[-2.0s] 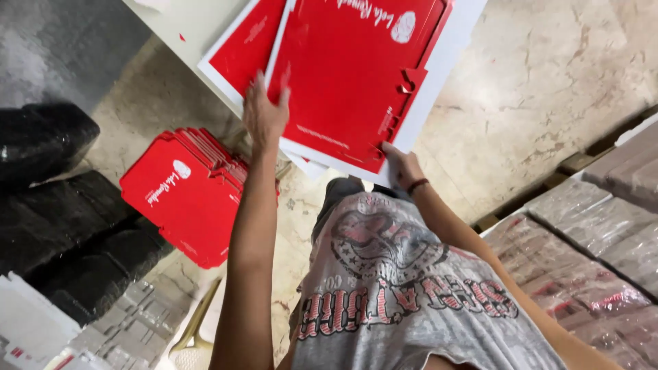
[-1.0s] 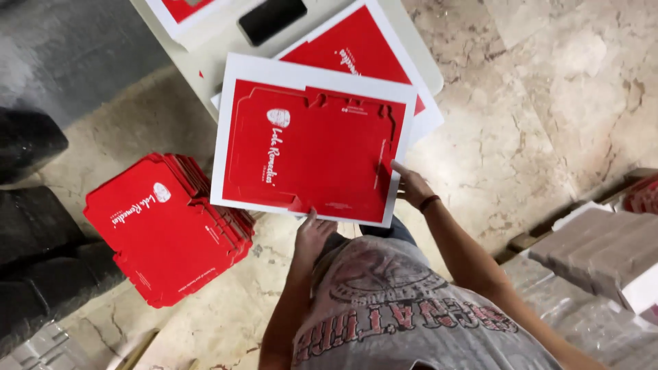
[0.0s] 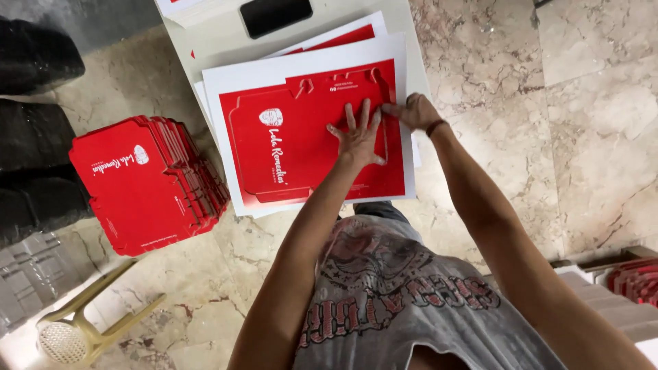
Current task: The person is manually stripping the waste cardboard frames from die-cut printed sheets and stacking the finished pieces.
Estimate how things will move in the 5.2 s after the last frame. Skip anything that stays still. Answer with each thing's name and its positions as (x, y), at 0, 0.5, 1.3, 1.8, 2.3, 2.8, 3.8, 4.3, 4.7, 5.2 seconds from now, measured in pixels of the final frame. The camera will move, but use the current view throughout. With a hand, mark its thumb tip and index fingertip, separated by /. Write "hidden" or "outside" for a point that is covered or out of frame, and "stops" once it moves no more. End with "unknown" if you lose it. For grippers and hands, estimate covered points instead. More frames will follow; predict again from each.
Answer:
bunch of red die-cut box blanks: (308, 136) (309, 135) (314, 128) (315, 131) (325, 135) (337, 131) (336, 127) (344, 129) (335, 134) (333, 134)
bunch of red and white cardboard waste frames: (308, 131) (307, 129) (313, 126) (316, 128) (326, 133) (336, 128) (334, 124) (340, 125) (335, 132) (333, 132)
left hand: (381, 163)/(379, 112) (373, 161)/(377, 107) (397, 161)/(388, 113) (399, 164)/(392, 115) (401, 167)/(396, 118) (404, 165)/(404, 119) (388, 145)/(389, 114) (358, 185)/(344, 137) stops
right hand: (380, 107)/(401, 114) (397, 127)/(402, 142) (401, 150)/(404, 164) (402, 160)/(394, 172) (409, 159)/(394, 182) (415, 154)/(409, 175) (415, 162)/(409, 175) (368, 171)/(367, 182) (364, 176)/(371, 197) (364, 178)/(368, 190)

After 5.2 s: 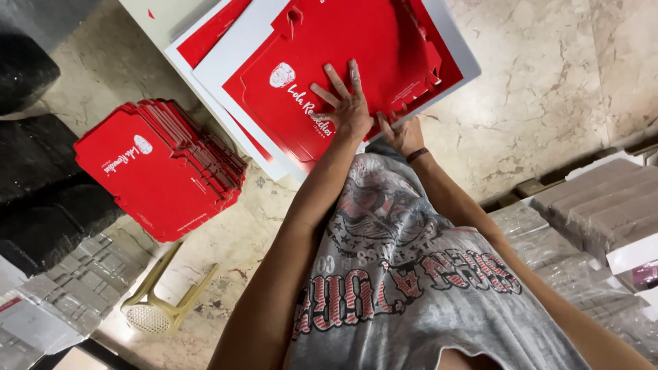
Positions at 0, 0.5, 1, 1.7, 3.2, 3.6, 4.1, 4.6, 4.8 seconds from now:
bunch of red and white cardboard waste frames: (335, 64) (338, 65) (331, 62) (327, 57) (324, 77) (311, 80) (300, 113) (273, 99) (270, 93)
left hand: (373, 117)/(346, 61) (360, 119)/(349, 59) (335, 104)/(325, 79) (303, 149)/(267, 156) (281, 153)/(256, 161) (258, 162)/(220, 162) (246, 175)/(207, 175) (202, 187)/(171, 180) (188, 172)/(157, 163)
right hand: (381, 110)/(388, 122) (381, 115)/(383, 124) (383, 115)/(385, 128) (418, 34)/(441, 10) (424, 33)/(444, 0) (417, 25)/outside (410, 21)/outside outside outside

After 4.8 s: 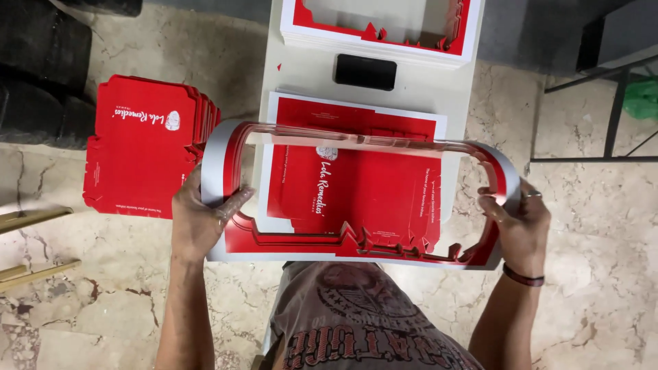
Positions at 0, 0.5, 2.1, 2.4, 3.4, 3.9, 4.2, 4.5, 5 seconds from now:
bunch of red die-cut box blanks: (362, 193) (362, 193) (362, 193) (362, 193) (388, 199) (324, 202) (162, 174) (116, 159) (138, 144)
bunch of red and white cardboard waste frames: (360, 193) outside outside (328, 31) stops
left hand: (251, 192)/(230, 167) outside (317, 30)/(335, 22) (323, 92)/(319, 51) (305, 229)/(304, 217) (224, 205)/(214, 176) (56, 135)/(43, 130) (83, 107)/(64, 90) (217, 177)/(227, 168)
right hand: (484, 198)/(501, 172) outside (442, 45)/(442, 51) unknown

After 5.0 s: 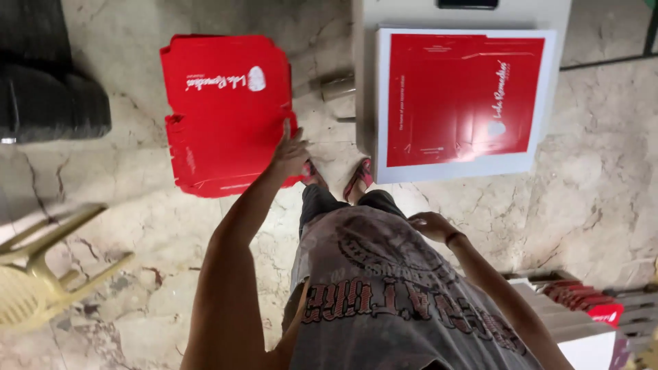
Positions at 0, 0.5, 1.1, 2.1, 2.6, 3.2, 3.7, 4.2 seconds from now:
bunch of red printed sheets with white borders: (465, 101) (465, 101) (483, 82) (472, 90) (467, 89) (484, 94) (461, 98) (508, 138)
left hand: (314, 132)/(321, 121) (378, 149)/(365, 126) (411, 132)/(390, 130) (421, 144)/(392, 132) (423, 145)/(395, 133) (389, 150)/(378, 129) (373, 148)/(356, 144) (414, 198)/(393, 182)
right hand: (408, 224)/(406, 219) (498, 201)/(500, 201) (530, 136)/(538, 129) (524, 131)/(529, 129) (516, 134)/(528, 132) (552, 131)/(550, 128) (515, 155)/(504, 160) (573, 167)/(570, 154)

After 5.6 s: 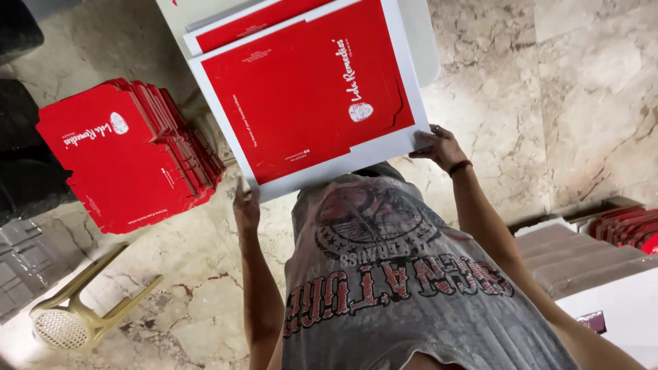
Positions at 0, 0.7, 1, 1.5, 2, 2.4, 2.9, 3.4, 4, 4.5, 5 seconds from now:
bunch of red printed sheets with white borders: (308, 98) (301, 89) (308, 91) (304, 100) (308, 87) (311, 83) (301, 81) (309, 94) (314, 96) (317, 102) (313, 109)
left hand: (258, 186)/(237, 177) (381, 106)/(365, 51) (371, 115)/(374, 54) (363, 110)/(377, 65) (333, 109)/(328, 52) (331, 98)/(329, 49) (326, 100)/(331, 54) (324, 143)/(349, 104) (350, 129)/(355, 93) (337, 136)/(356, 92) (337, 146)/(356, 102)
right hand: (419, 133)/(417, 130) (402, 128)/(401, 127) (410, 75)/(403, 82) (374, 48)/(383, 52) (320, 22)/(348, 6) (318, 24)/(332, 16) outside (385, 136)/(382, 132) (347, 146)/(356, 145) (400, 127)/(400, 141) (363, 147)/(356, 146)

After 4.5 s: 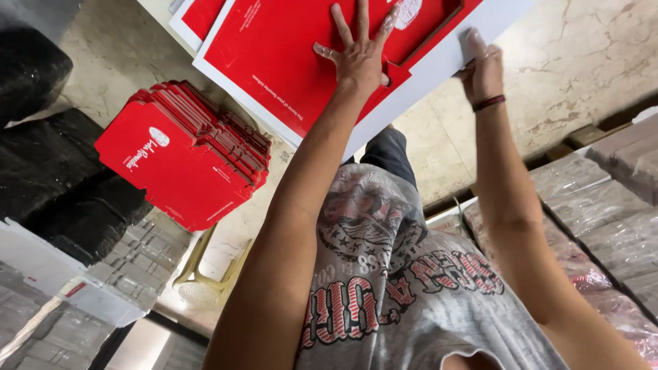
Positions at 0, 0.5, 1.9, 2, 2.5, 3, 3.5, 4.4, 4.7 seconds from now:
bunch of red printed sheets with white borders: (344, 41) (342, 53) (329, 36) (329, 33) (328, 56) (330, 69) (333, 76) outside (349, 20)
left hand: (380, 77)/(393, 9) (383, 92)/(396, 25) (365, 81)/(392, 20) (363, 73)/(392, 18) (397, 84)/(391, 21) (338, 126)/(341, 65) (337, 107)/(340, 52) (269, 56)/(232, 23) (281, 108)/(269, 96)
right hand: (464, 37)/(466, 57) (416, 81)/(407, 82) (383, 54)/(398, 80) (390, 62)/(409, 86) (414, 78)/(417, 72) (358, 134)/(352, 129) (366, 139)/(361, 130) (377, 127)/(378, 123) (405, 120)/(424, 119)

